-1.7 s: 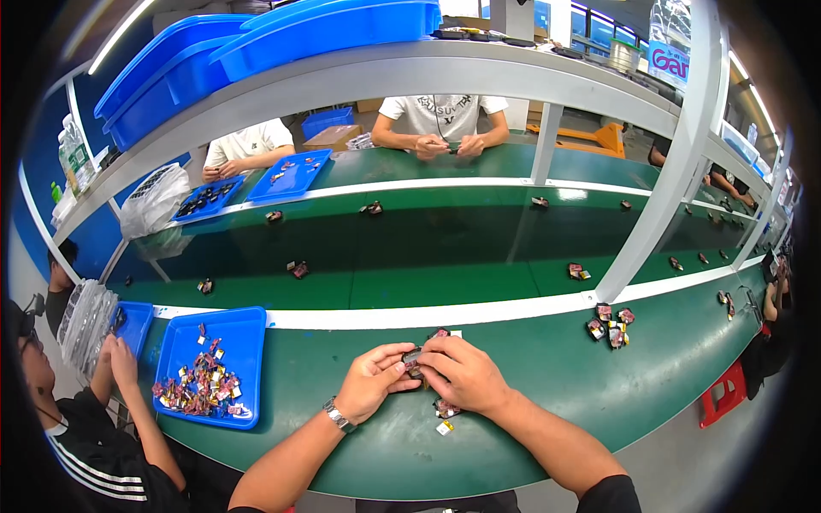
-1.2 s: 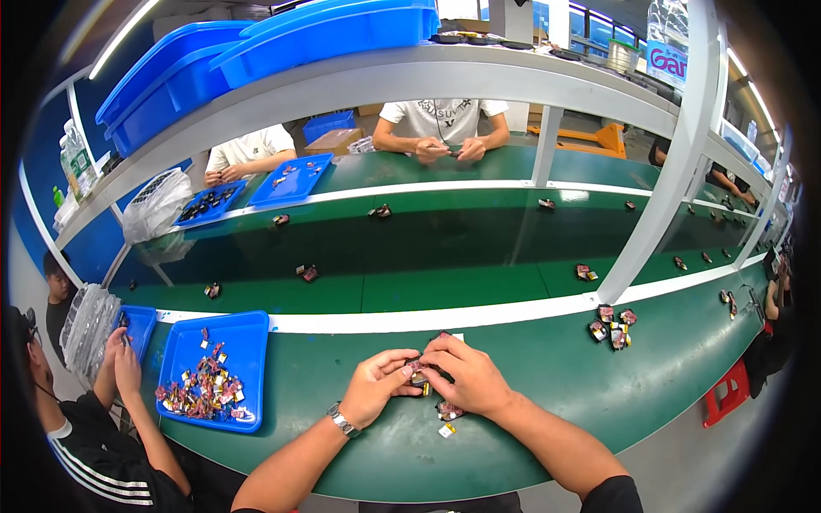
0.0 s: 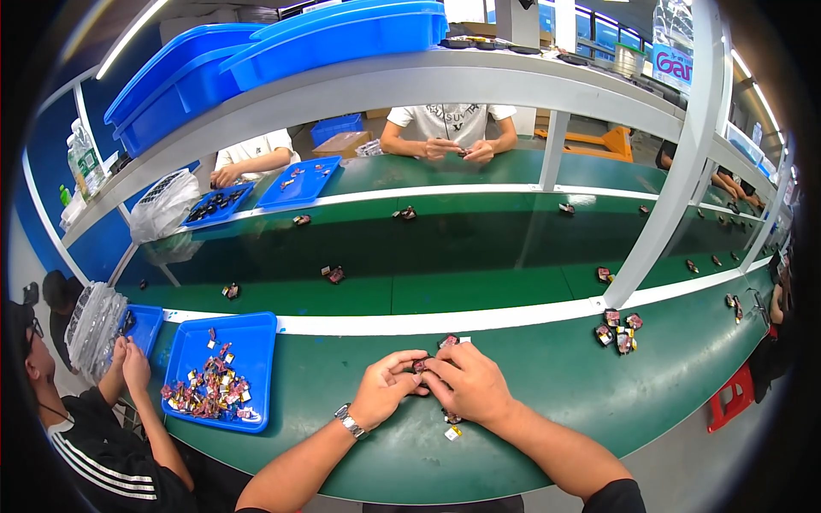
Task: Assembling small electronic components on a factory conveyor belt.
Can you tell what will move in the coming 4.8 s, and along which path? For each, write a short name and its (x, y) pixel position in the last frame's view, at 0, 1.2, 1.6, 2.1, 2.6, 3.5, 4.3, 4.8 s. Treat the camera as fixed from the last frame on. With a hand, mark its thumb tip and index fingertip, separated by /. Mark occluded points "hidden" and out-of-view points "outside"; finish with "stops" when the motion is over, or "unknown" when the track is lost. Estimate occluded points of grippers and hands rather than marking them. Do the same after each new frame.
black casing with red circuit board and battery: (421, 369) (418, 365) (423, 366) (427, 372) (432, 364) (555, 287) stops
black casing with red circuit board and battery: (449, 342) (449, 342) (449, 342) (449, 342) (450, 345) (451, 349) (428, 363) (430, 361)
left hand: (419, 378)/(425, 354) (414, 374)/(419, 351) (415, 377)/(421, 354) (411, 372)/(420, 359) (410, 367)/(415, 347) (413, 353)/(415, 339) (423, 356)/(432, 343) (423, 357)/(432, 344)
right hand: (434, 375)/(431, 366) (429, 373)/(429, 365) (427, 370)/(433, 360) (426, 372)/(431, 361) (440, 353)/(443, 344) (454, 362)/(453, 338) (444, 366)/(439, 355) (444, 367)/(437, 358)

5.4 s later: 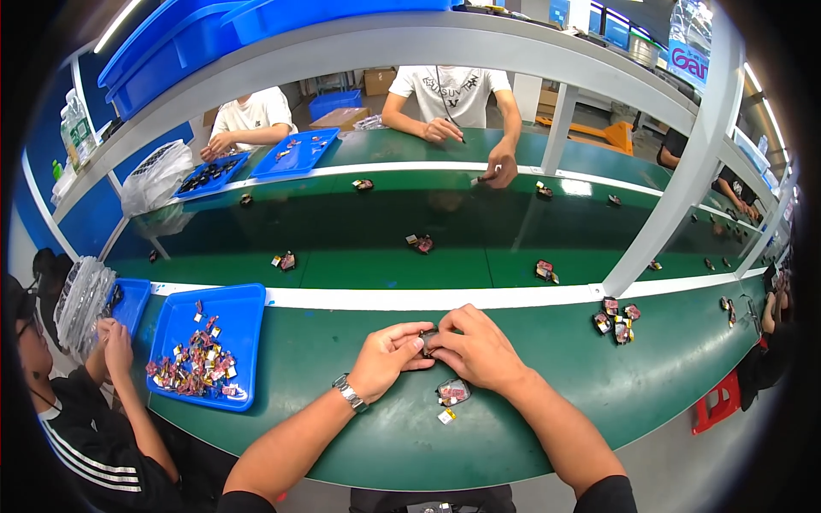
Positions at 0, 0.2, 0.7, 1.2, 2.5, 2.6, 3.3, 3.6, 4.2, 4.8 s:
right hand: (442, 356)/(439, 348) (439, 351)/(438, 344) (436, 358)/(434, 349) (429, 353)/(427, 342) (427, 355)/(424, 345) (429, 354)/(428, 344) (432, 349)/(426, 336) (436, 347)/(434, 338) (436, 348)/(433, 336) (434, 341)/(434, 326)

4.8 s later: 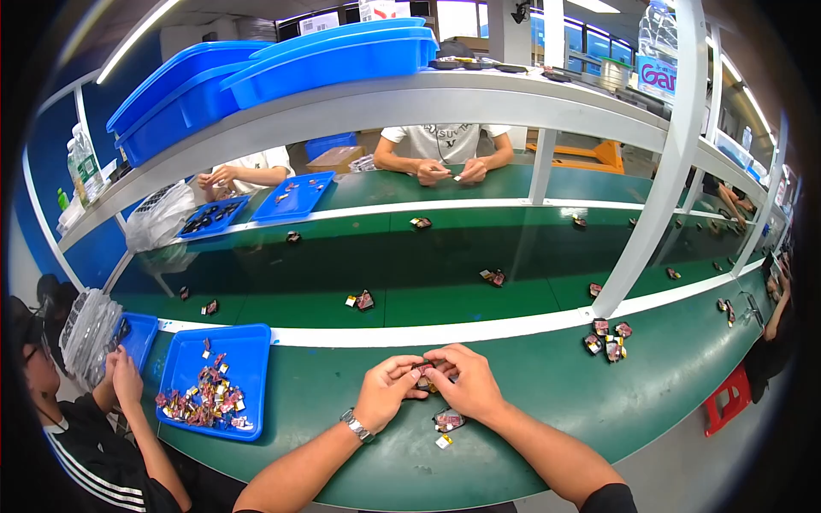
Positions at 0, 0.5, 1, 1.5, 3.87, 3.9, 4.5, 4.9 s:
black casing with red circuit board and battery: (426, 376) (428, 375) (507, 300) stops
black casing with red circuit board and battery: (494, 277) (494, 277) (502, 276) (500, 270) (410, 347) stops
left hand: (416, 372)/(421, 360) (414, 372)/(418, 359) (419, 381)/(424, 369) (421, 375)/(427, 367) (410, 386)/(423, 373) stops
right hand: (429, 372)/(429, 358) (428, 369)/(428, 359) (498, 288)/(513, 271) (504, 282)/(517, 261) (425, 398)/(422, 388) stops

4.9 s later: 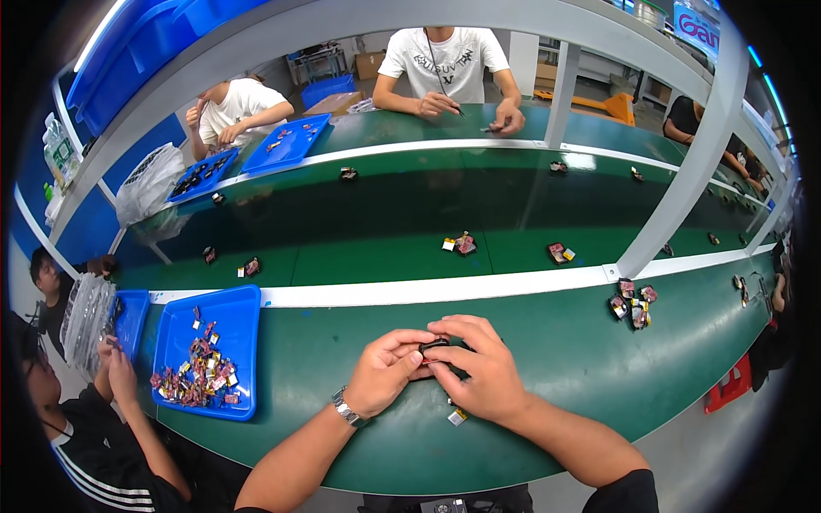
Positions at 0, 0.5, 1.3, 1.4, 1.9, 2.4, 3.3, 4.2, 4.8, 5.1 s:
black casing with red circuit board and battery: (434, 349) (432, 346) (429, 350) (429, 350) (430, 348) (432, 344) (435, 351) (478, 257) stops
black casing with red circuit board and battery: (463, 244) (463, 244) (463, 244) (463, 244) (463, 244) (463, 244) (463, 244) (463, 244) (561, 241) (566, 251)
right hand: (439, 365)/(432, 351) (439, 364)/(430, 351) (438, 363)/(432, 355) (438, 364)/(431, 355) (442, 359)/(436, 348) (442, 357)/(436, 346) (442, 350)/(441, 334) (491, 246)/(497, 238) (544, 250)/(559, 231) (542, 251)/(555, 235)

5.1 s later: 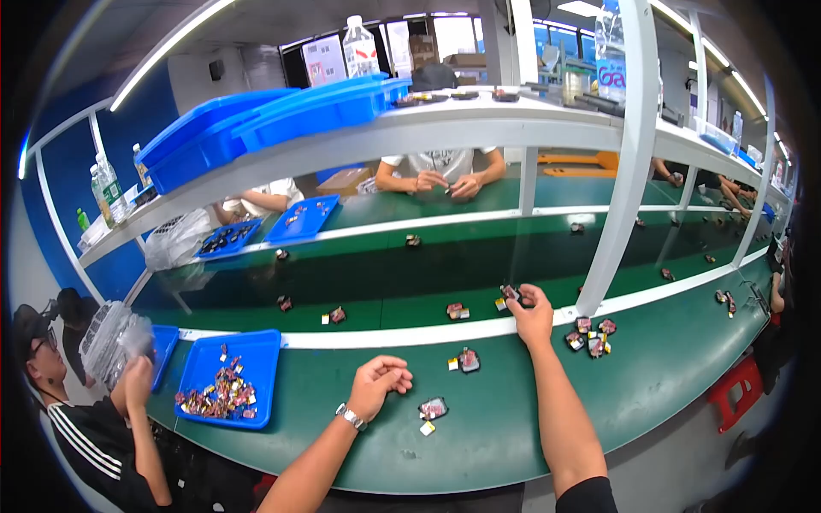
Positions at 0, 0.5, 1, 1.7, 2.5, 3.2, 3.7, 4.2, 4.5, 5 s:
black casing with red circuit board and battery: (512, 296) (400, 357) (407, 363) (411, 349) (376, 348) (388, 348) (394, 350) (393, 348) (390, 345) (411, 345)
left hand: (399, 371)/(405, 365) (394, 361)/(409, 364) (379, 366)/(396, 372) (400, 370)/(408, 364) (408, 383)/(420, 365) (403, 374)/(417, 369) (403, 375)/(415, 369) (400, 374)/(413, 367) (394, 372)/(406, 366) (389, 373)/(399, 364)
right hand: (510, 303)/(523, 288) (451, 366)/(449, 339) (404, 390)/(388, 359) (416, 392)/(408, 378) (419, 386)/(420, 379) (414, 390)/(413, 381) (416, 388)/(410, 378) (414, 389)/(408, 376) (410, 390)/(401, 372) (410, 387)/(401, 370)

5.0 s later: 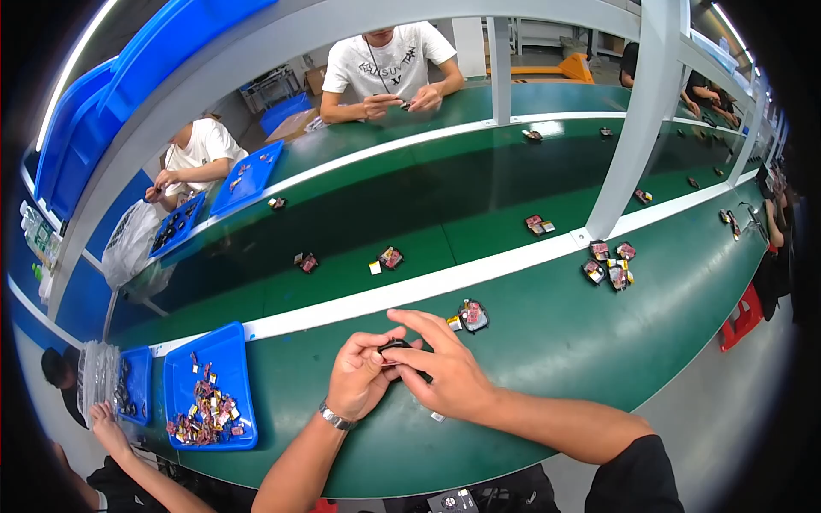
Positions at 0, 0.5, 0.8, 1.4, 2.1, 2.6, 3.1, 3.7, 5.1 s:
black casing with red circuit board and battery: (394, 350) (395, 343) (396, 344) (392, 345) (397, 349) (479, 229) (479, 232) (480, 240) (480, 240)
black casing with red circuit board and battery: (389, 258) (389, 258) (389, 258) (389, 258) (389, 258) (389, 258) (451, 244) (400, 374) (398, 363)
left hand: (375, 355)/(384, 341) (372, 352)/(378, 333) (384, 346)/(393, 331) (394, 344)/(404, 331) (397, 346)/(401, 334) (394, 337)/(399, 323) (378, 328)/(385, 317) (390, 353)/(414, 350) (398, 360)/(408, 339)
right hand: (405, 368)/(389, 352) (405, 373)/(383, 351) (408, 360)/(400, 346) (414, 355)/(410, 346) (409, 351)/(406, 337) (482, 218)/(489, 210) (454, 254)/(462, 223) (426, 374)/(394, 340) (414, 365)/(413, 359)

